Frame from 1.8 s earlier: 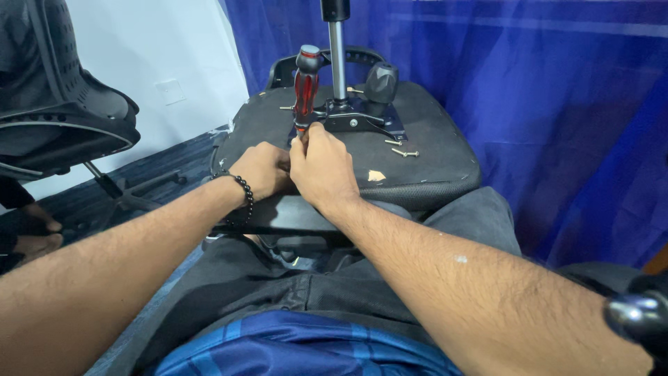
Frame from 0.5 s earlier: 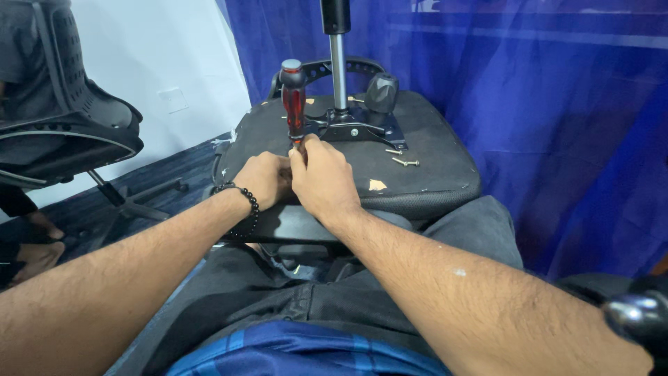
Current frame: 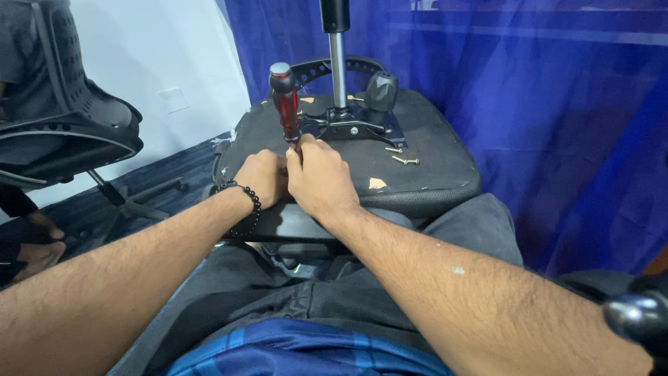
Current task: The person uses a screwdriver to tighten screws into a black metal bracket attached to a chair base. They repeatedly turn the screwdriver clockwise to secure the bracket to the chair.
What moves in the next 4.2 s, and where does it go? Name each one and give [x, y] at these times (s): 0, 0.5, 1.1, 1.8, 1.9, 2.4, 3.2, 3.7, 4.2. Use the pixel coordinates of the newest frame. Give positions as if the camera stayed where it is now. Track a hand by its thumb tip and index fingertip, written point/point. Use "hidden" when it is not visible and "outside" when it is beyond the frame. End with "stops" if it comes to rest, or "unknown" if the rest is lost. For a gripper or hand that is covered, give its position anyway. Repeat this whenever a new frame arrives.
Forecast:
red and black screwdriver: [290, 124] [280, 130] [279, 134] [280, 133] [280, 133] [279, 134] [290, 121] [304, 121] [302, 128]
right hand: [292, 151]/[300, 155] [284, 157]/[299, 159] [283, 157]/[295, 158] [284, 157]/[296, 159] [284, 157]/[297, 160] [282, 156]/[294, 158] [292, 152]/[295, 157] [297, 150]/[304, 152] [298, 154]/[307, 141]

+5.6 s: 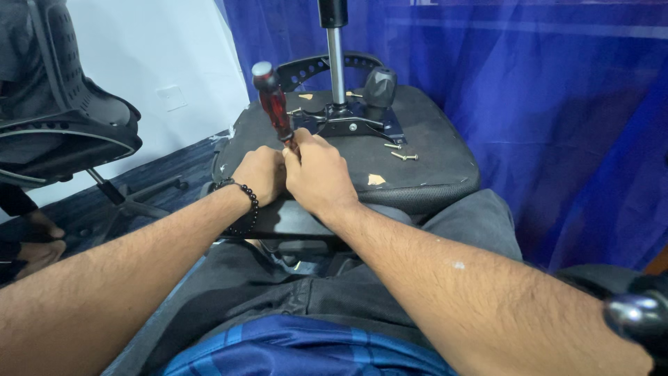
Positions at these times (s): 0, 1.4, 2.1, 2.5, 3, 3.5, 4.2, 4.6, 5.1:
red and black screwdriver: [282, 123] [288, 123] [287, 117] [295, 118] [306, 120] [302, 114] [325, 119] [328, 125] [323, 131]
left hand: [291, 168]/[286, 171] [291, 176]/[291, 170] [293, 183]/[297, 174] [293, 179]/[300, 172] [292, 179]/[296, 172] [291, 180]/[298, 175] [299, 181]/[296, 173] [297, 180]/[300, 172] [301, 184]/[292, 178]
right hand: [288, 152]/[295, 151] [292, 149]/[298, 148] [292, 148]/[306, 140] [292, 146]/[302, 146] [298, 146]/[303, 150] [297, 146]/[302, 148] [307, 145]/[327, 134] [312, 148]/[329, 128] [312, 153]/[327, 128]

